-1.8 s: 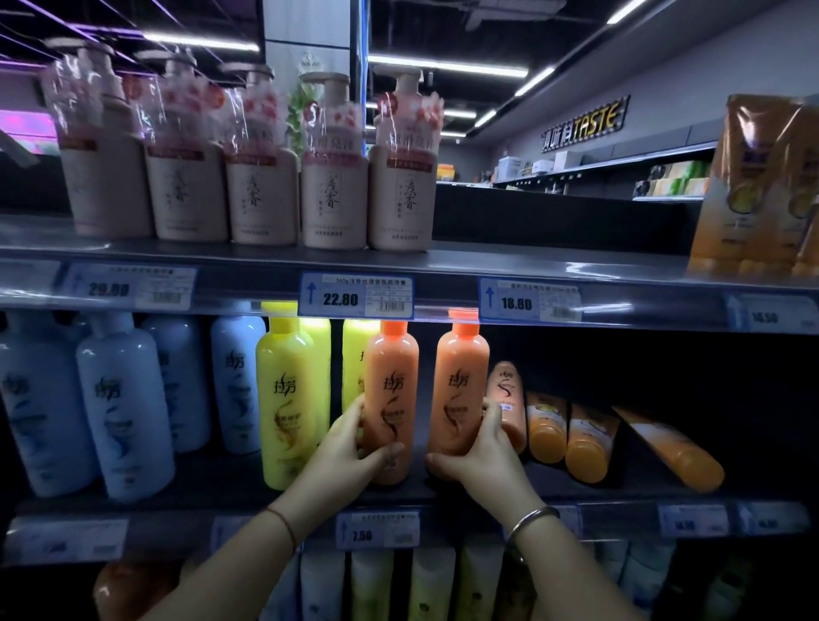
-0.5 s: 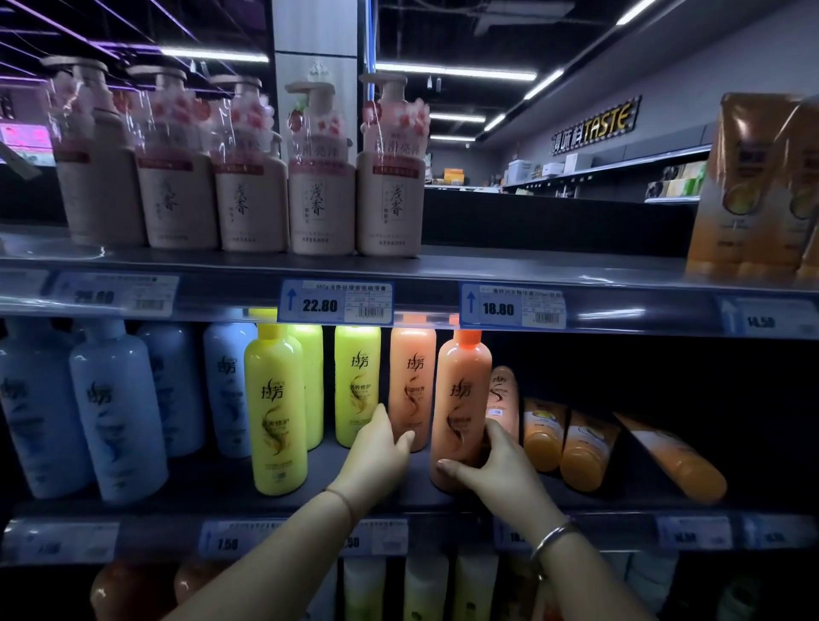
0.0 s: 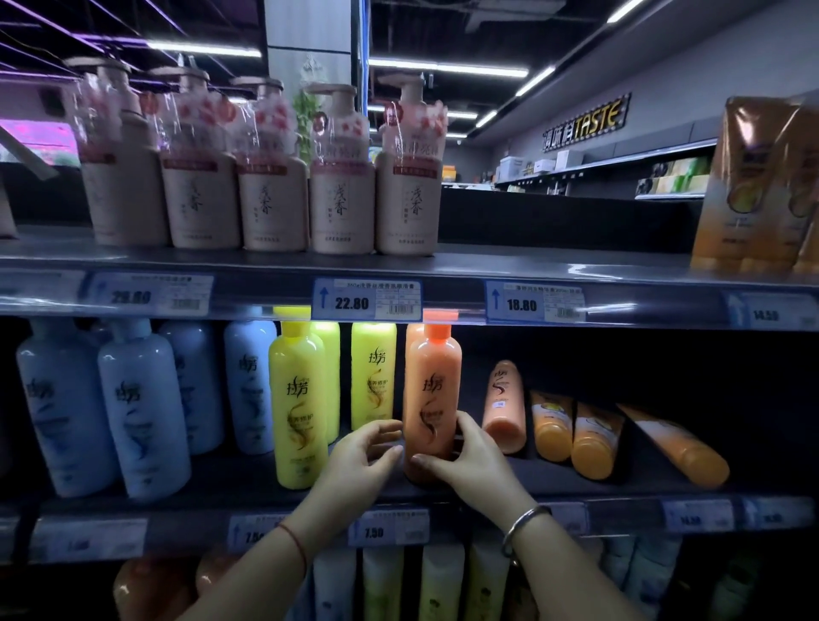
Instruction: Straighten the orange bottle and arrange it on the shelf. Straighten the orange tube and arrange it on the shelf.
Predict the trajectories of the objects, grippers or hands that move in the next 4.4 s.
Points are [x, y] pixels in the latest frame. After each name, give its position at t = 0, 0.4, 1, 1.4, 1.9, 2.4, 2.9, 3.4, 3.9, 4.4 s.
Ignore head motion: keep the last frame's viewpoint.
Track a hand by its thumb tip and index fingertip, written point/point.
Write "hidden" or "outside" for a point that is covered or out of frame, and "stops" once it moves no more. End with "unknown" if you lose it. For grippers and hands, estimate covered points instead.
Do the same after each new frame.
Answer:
orange shampoo bottle: [504, 406] [504, 406] [517, 401] [518, 395] [526, 397] [490, 379] [481, 373] [477, 375] [485, 379] [485, 379]
left hand: [400, 445]/[407, 422] [403, 448]/[407, 430] [535, 432]/[532, 406] [524, 400]/[505, 397] [543, 409]/[511, 414] [528, 424]/[487, 406] [512, 424]/[476, 403] [512, 430]/[463, 404] [569, 418]/[541, 405] [570, 430]/[544, 432]
right hand: [412, 459]/[430, 419] [414, 463]/[431, 415] [574, 444]/[573, 430] [608, 432]/[609, 422] [597, 421]/[595, 414] [599, 423]/[595, 418] [608, 429]/[604, 423] [609, 435]/[605, 429] [614, 434]/[613, 427] [598, 431]/[610, 419]

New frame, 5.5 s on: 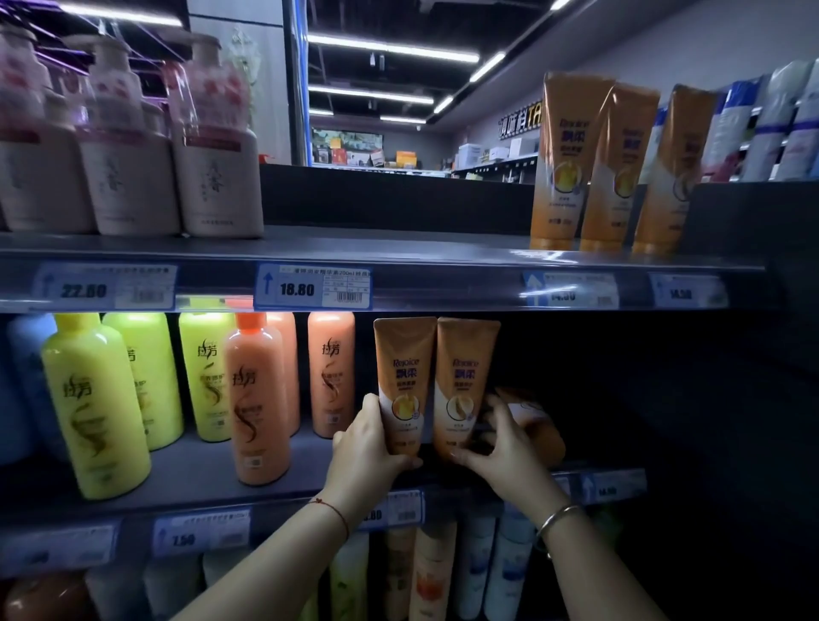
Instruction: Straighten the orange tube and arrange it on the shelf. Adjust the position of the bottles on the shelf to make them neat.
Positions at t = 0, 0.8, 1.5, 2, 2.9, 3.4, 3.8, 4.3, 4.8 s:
orange conditioner tube: [404, 387] [395, 388] stops
orange conditioner tube: [535, 425] [535, 425] [535, 424] [513, 418] [518, 386] stops
left hand: [426, 458]/[394, 424] [418, 464]/[387, 398] [476, 466]/[476, 456] [470, 457]/[471, 444] [400, 480]/[398, 457] [408, 447]/[397, 408] [402, 448]/[392, 407] [400, 448]/[386, 397] [217, 475]/[208, 450]
right hand: [445, 458]/[474, 395] [452, 453]/[478, 396] [547, 412]/[548, 410] [516, 430]/[531, 413] [516, 449]/[532, 409] [505, 457]/[523, 410] [506, 459]/[520, 414] [506, 462]/[523, 412] [352, 467]/[352, 443]

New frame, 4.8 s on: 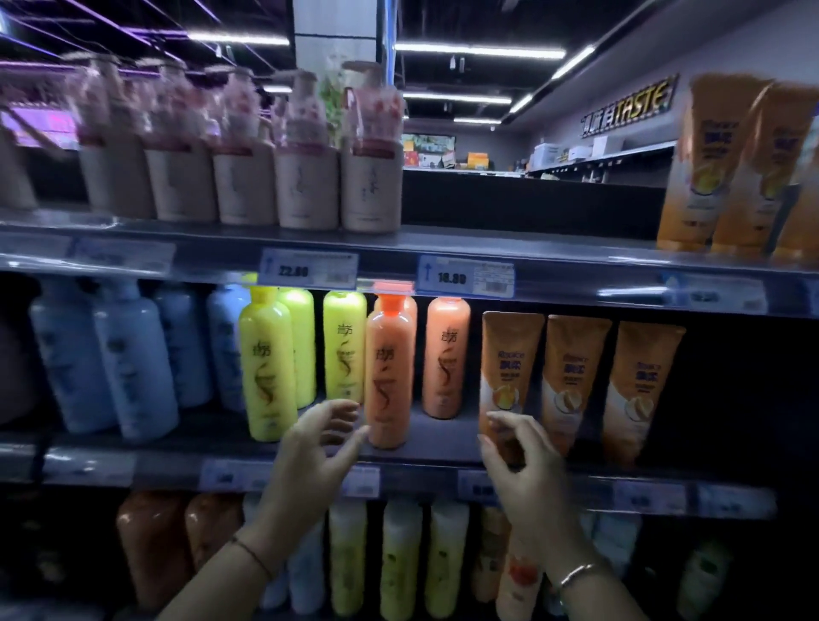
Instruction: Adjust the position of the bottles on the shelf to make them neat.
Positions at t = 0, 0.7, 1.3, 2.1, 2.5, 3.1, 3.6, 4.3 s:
yellow shampoo bottle: [267, 362] [278, 359] [289, 361] [272, 361] stops
blue shampoo bottle: [70, 355] [70, 355] [70, 355] [70, 355] [70, 355] [81, 353] [85, 353] [89, 356]
left hand: [369, 430]/[362, 409] [282, 413]/[263, 365] [277, 421]/[278, 378] [252, 426]/[239, 373] [108, 427]/[91, 404] [80, 411]/[77, 352] [84, 413]/[79, 353] [89, 415]/[83, 351]
right hand: [479, 440]/[480, 419] [362, 430]/[413, 379] [361, 431]/[415, 381] [367, 432]/[419, 378] [270, 436]/[279, 405] [107, 413]/[172, 359] [123, 409]/[178, 354] [123, 413]/[185, 356]

